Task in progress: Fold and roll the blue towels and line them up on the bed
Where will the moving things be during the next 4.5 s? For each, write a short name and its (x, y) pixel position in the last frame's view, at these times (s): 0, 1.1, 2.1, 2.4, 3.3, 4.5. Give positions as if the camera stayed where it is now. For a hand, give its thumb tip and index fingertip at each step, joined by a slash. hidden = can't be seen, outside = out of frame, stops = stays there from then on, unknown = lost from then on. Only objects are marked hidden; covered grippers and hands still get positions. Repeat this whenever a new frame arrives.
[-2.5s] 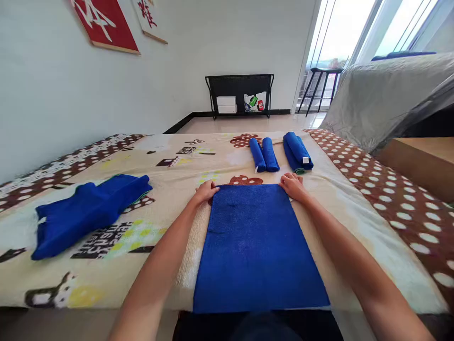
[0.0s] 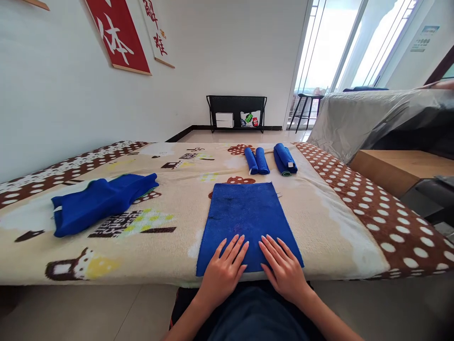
left hand: (243, 264)/(252, 244) (199, 260)/(200, 260) (216, 267)/(228, 262) (224, 273)/(233, 260) (206, 270)/(218, 255) (230, 255)/(240, 239)
right hand: (266, 266)/(258, 245) (298, 250)/(299, 249) (280, 261)/(269, 255) (272, 267)/(267, 251) (288, 267)/(282, 250) (273, 257)/(264, 240)

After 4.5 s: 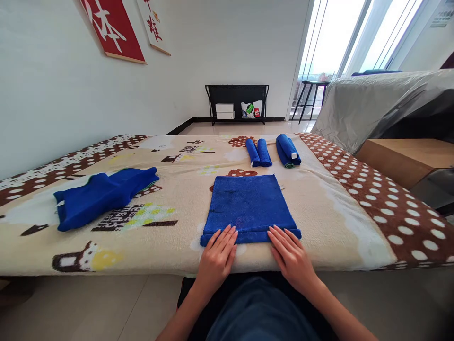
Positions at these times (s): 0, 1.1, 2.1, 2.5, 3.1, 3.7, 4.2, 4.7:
left hand: (232, 248)/(241, 233) (235, 243)/(240, 228) (247, 237)/(250, 225) (233, 234)/(237, 222) (210, 242)/(217, 229) (208, 242)/(216, 236) (203, 242)/(209, 238) (201, 250)/(205, 247)
right hand: (275, 250)/(266, 234) (271, 236)/(267, 224) (251, 236)/(245, 226) (267, 229)/(264, 219) (295, 235)/(286, 225) (296, 238)/(291, 229) (298, 236)/(292, 231) (304, 243)/(299, 242)

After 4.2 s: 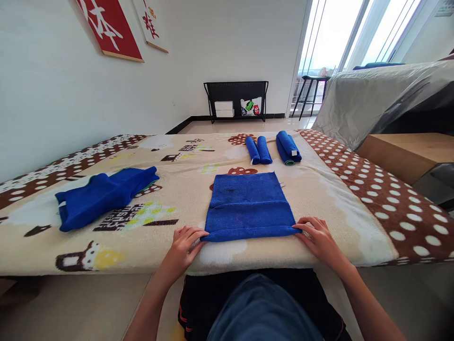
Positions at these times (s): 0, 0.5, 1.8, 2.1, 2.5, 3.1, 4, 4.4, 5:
left hand: (203, 240)/(209, 236) (202, 248)/(206, 245) (243, 242)/(245, 226) (254, 235)/(257, 221) (214, 233)/(218, 222) (214, 235)/(224, 230) (240, 234)/(242, 221) (254, 235)/(258, 222) (252, 231)/(256, 219)
right hand: (298, 233)/(293, 228) (305, 240)/(300, 239) (272, 238)/(266, 225) (262, 235)/(255, 223) (294, 229)/(287, 218) (293, 230)/(285, 223) (273, 231)/(269, 219) (260, 233)/(253, 222) (257, 230)/(253, 218)

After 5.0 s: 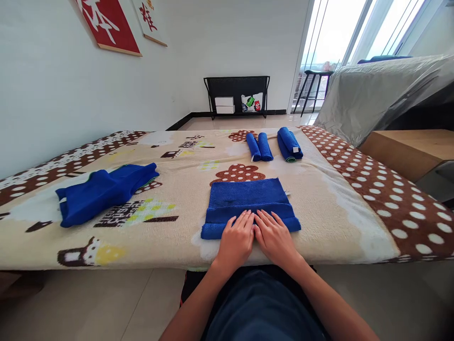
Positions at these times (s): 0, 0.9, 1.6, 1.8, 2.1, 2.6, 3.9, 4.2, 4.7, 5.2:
blue towel: (250, 205) (249, 208) (249, 208) (249, 207) (250, 207) (250, 206) (249, 214) stops
left hand: (252, 228)/(256, 216) (227, 222)/(228, 213) (219, 220)/(220, 213) (242, 222)/(246, 213) (238, 216)/(241, 207) (247, 214)/(251, 203) (212, 233)/(221, 233) (244, 227)/(251, 217) (230, 224)/(232, 217) (212, 212)/(215, 210)
right hand: (257, 227)/(252, 216) (279, 215)/(280, 206) (284, 211)/(284, 203) (262, 217)/(258, 208) (273, 208)/(270, 200) (258, 212)/(255, 202) (292, 227)/(287, 229) (261, 228)/(252, 219) (278, 216)/(275, 207) (285, 200)/(284, 204)

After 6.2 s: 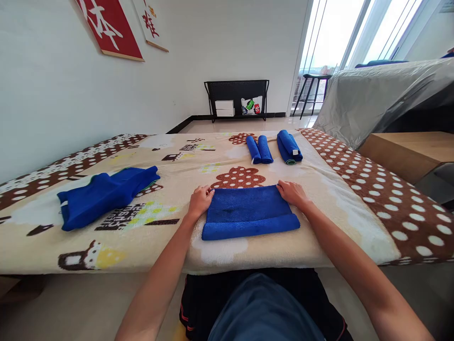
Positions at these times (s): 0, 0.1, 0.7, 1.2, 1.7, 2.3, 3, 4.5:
left hand: (213, 191)/(212, 194) (213, 192)/(212, 193) (216, 203)/(218, 193) (217, 245)/(229, 231) (215, 232)/(222, 232) (224, 239)/(224, 221) (212, 234)/(221, 225) (218, 223)/(217, 210)
right hand: (278, 186)/(280, 189) (278, 186)/(280, 187) (278, 199)/(272, 189) (288, 232)/(277, 223) (282, 223)/(282, 227) (283, 240)/(278, 219) (283, 222)/(278, 220) (278, 213)/(277, 204)

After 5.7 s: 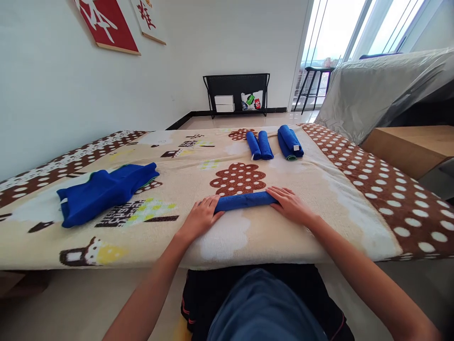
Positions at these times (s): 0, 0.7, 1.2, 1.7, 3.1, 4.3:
blue towel: (245, 201) (247, 195) (262, 166) (257, 172) (256, 137) (256, 137)
blue towel: (104, 190) (104, 190) (104, 190) (104, 190) (104, 190) (119, 162)
left hand: (223, 211)/(221, 197) (215, 207)/(217, 197) (256, 213)/(252, 209) (252, 207)/(253, 197) (212, 202)/(220, 191) (153, 141)/(153, 134)
right hand: (271, 204)/(265, 190) (275, 194)/(271, 186) (250, 134)/(251, 121) unknown

